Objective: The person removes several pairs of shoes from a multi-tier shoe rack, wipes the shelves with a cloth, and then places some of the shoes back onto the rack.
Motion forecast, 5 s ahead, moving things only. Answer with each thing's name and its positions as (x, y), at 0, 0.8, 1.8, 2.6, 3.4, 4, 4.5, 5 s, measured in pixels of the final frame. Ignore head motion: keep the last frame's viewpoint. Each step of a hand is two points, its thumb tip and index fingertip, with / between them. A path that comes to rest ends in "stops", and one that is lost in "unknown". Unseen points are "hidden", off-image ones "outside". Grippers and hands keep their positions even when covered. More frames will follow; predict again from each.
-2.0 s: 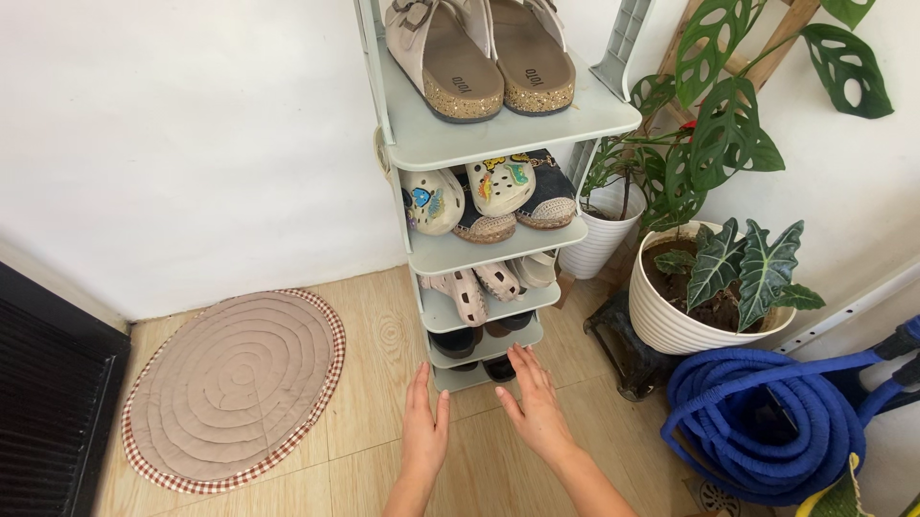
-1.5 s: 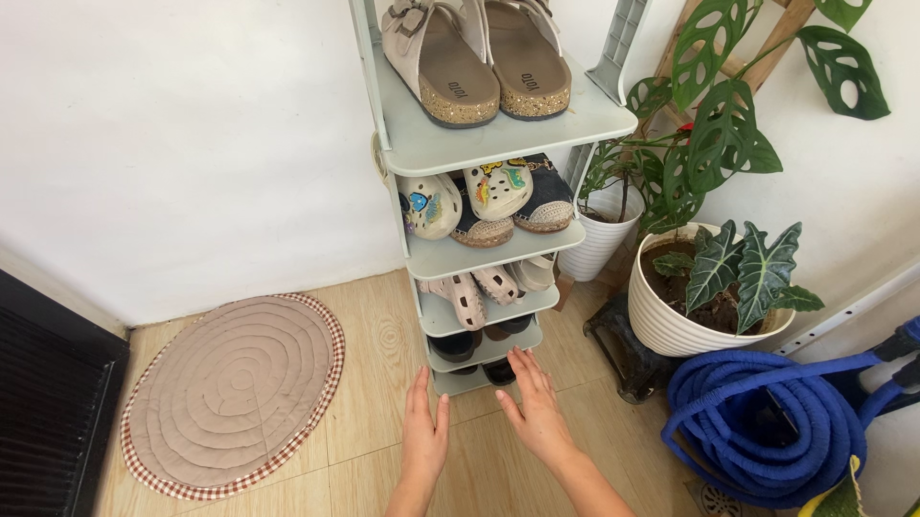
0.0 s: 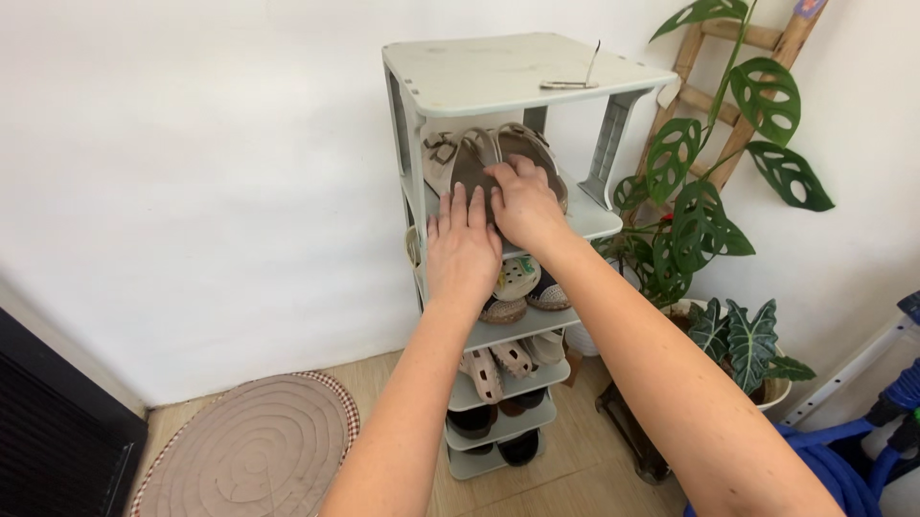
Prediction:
pair of beige buckle sandals: (489, 165) (487, 168) (607, 289) outside outside stops
pair of white clogs with charms: (513, 277) (513, 277) (513, 277) (513, 277) (513, 277) (486, 283) (488, 285) (507, 300)
left hand: (489, 227)/(473, 187) (490, 225)/(467, 191) (597, 381)/(541, 308) outside/(570, 484) (546, 435)/(545, 414) (470, 321)/(475, 281) (458, 323)/(470, 279) (468, 314)/(470, 279)
right hand: (496, 193)/(489, 170) (493, 173)/(484, 171) (630, 353)/(673, 347) outside (589, 395)/(593, 399) (482, 314)/(512, 262) (499, 312)/(525, 278) (512, 342)/(548, 319)

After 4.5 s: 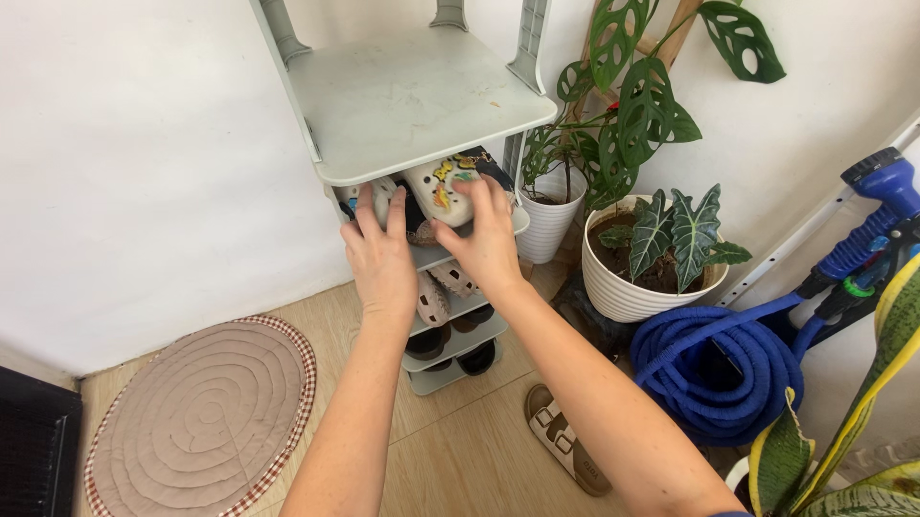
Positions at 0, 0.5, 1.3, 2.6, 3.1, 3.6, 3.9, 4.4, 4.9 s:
pair of white clogs with charms: (414, 195) (439, 210) (468, 240) (531, 331) stops
pair of black espadrilles with gold chains: (482, 180) (482, 180) (482, 180) (482, 180) (482, 180) (448, 188) (444, 210) (444, 229) (453, 286)
left hand: (394, 244)/(399, 193) (401, 232)/(397, 192) (474, 336)/(476, 321) (539, 375)/(537, 333) (471, 252)/(450, 207) (452, 226)/(417, 194) (442, 240)/(408, 221) (446, 265)/(409, 236) (464, 354)/(414, 291)
right hand: (436, 226)/(460, 185) (454, 256)/(489, 226) (508, 327)/(517, 274) (567, 345)/(574, 346) (496, 236)/(513, 204) (469, 218)/(493, 188) (458, 233)/(485, 228) (491, 235)/(499, 212) (480, 343)/(464, 326)

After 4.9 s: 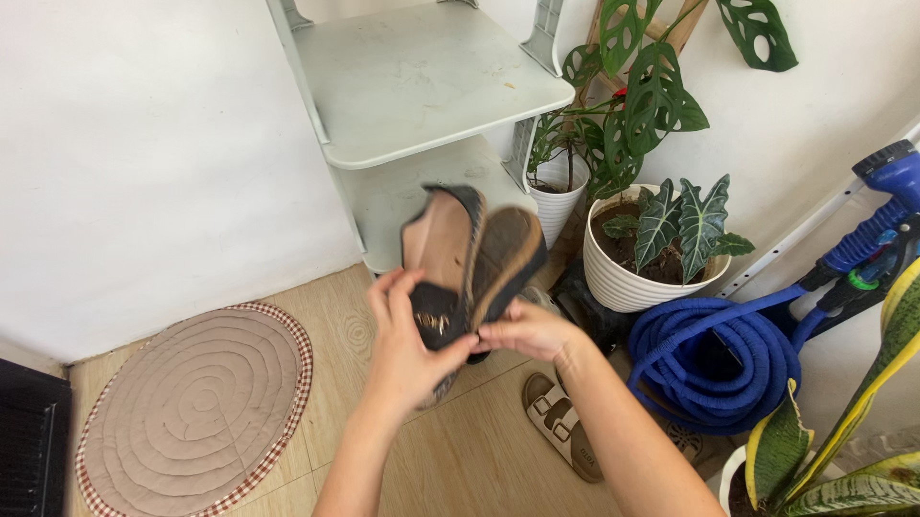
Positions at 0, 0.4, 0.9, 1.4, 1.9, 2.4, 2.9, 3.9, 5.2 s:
pair of black espadrilles with gold chains: (467, 273) (450, 382) (370, 421) (343, 375) (356, 364) stops
pair of pale pink clogs: (450, 280) (450, 280) (450, 280) (450, 280) (450, 280) (450, 280) (442, 282) (470, 286) (470, 286)
left hand: (472, 343)/(419, 278) (453, 451)/(420, 389) (385, 444)/(342, 420) (367, 409)/(323, 387) (419, 385)/(417, 380) (446, 345)/(441, 337) (457, 299)/(401, 277) (392, 175)/(387, 163) (369, 206)/(457, 191)
right hand: (485, 331)/(468, 314) (475, 414)/(459, 401) (397, 421)/(403, 407) (385, 398)/(383, 371) (444, 348)/(451, 345) (483, 307)/(491, 304) (442, 273)/(460, 242) (516, 125)/(504, 118) (476, 258)/(461, 241)

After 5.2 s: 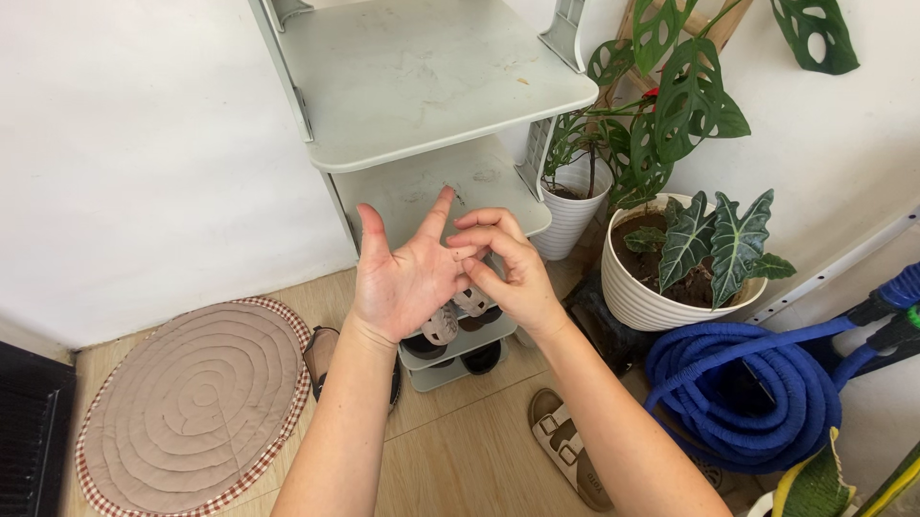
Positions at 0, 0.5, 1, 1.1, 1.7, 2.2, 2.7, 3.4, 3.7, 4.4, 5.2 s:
pair of pale pink clogs: (453, 312) (453, 312) (435, 291) (436, 290) (438, 318) (455, 389) (355, 469) (303, 482) stops
pair of beige strappy sandals: (504, 260) (504, 260) (504, 260) (504, 260) (504, 260) (504, 260) (504, 260) (504, 260) (504, 260) (499, 256) (474, 304)
left hand: (349, 205)/(454, 191) (440, 313)/(444, 263) (446, 304)/(393, 286) (443, 310)/(396, 291) (405, 306)/(381, 307) (433, 414)/(416, 386) (335, 464)/(320, 451) (391, 363)/(386, 361) (461, 304)/(453, 283) (466, 309)/(462, 298) (476, 324)/(461, 306)
right hand: (470, 266)/(454, 246) (495, 304)/(493, 289) (448, 321)/(462, 257) (460, 302)/(465, 262) (469, 317)/(486, 259) (501, 421)/(488, 405) (396, 473)/(404, 465) (404, 360)/(404, 360) (487, 277)/(506, 262) (483, 262)/(527, 240) (497, 330)/(493, 291)

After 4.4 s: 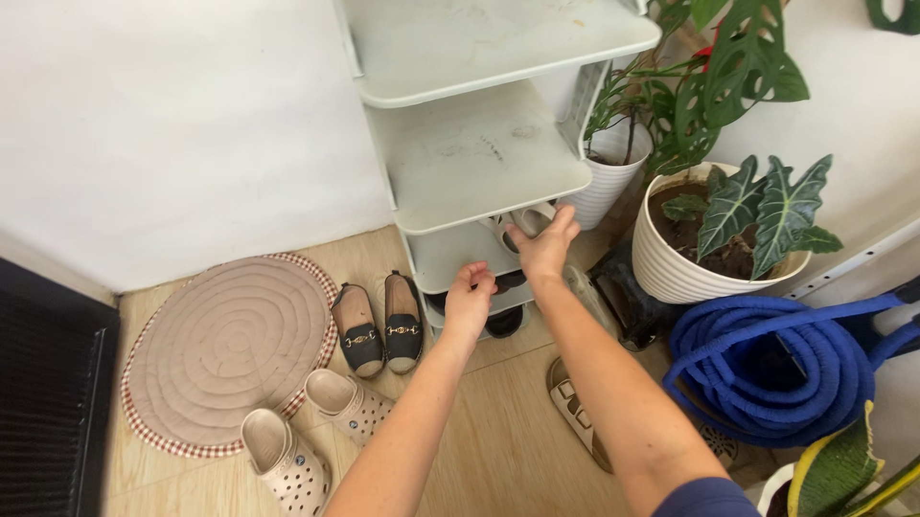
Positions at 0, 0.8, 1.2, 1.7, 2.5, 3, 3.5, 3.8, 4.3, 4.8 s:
pair of beige strappy sandals: (526, 223) (497, 271) (467, 337) (357, 381) (317, 342) stops
pair of black lettered slides: (454, 298) (454, 298) (454, 298) (454, 298) (454, 298) (460, 298) (458, 299) (462, 299) (443, 352) (296, 400)
left hand: (489, 275)/(485, 265) (498, 290)/(483, 272) (471, 372)/(451, 339) (354, 388)/(356, 381) (452, 329)/(443, 314) (465, 297)/(460, 285) (465, 298)/(458, 281) (456, 307)/(447, 296) (393, 387)/(392, 383) (270, 441)/(272, 438)
right hand: (509, 229)/(556, 208) (519, 298)/(517, 259) (495, 377)/(485, 338) (368, 392)/(376, 374) (506, 292)/(521, 297) (499, 279)/(506, 261) (500, 265)/(505, 253) (513, 259)/(513, 254) (429, 388)/(433, 368) (314, 406)/(305, 400)

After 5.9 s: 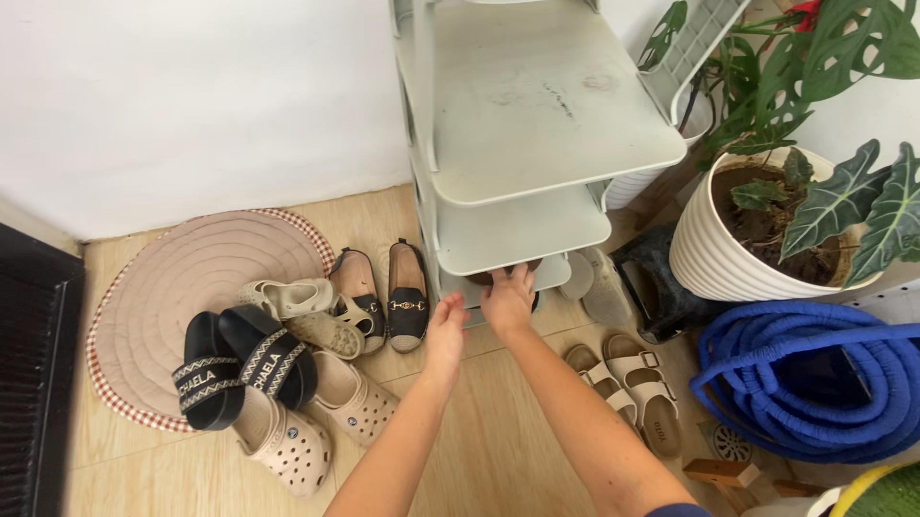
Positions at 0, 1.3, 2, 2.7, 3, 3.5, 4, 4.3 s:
pair of brown flip-flops: (503, 273) (519, 308) (602, 338) (602, 287) stops
pair of black slides with white stripes: (520, 304) (520, 304) (520, 304) (520, 304) (520, 304) (510, 300) (493, 319) (507, 349)
left hand: (459, 305)/(461, 294) (499, 326)/(495, 310) (593, 376)/(585, 342) (499, 350)/(486, 323) (480, 345)/(469, 317) (483, 336)/(471, 311) (473, 342)/(460, 320) (489, 379)/(475, 335)
right hand: (488, 291)/(492, 267) (532, 336)/(532, 309) (601, 353)/(608, 336) (524, 326)/(523, 314) (483, 314)/(484, 296) (460, 270)/(466, 247) (469, 295)/(474, 280) (486, 355)/(494, 347)

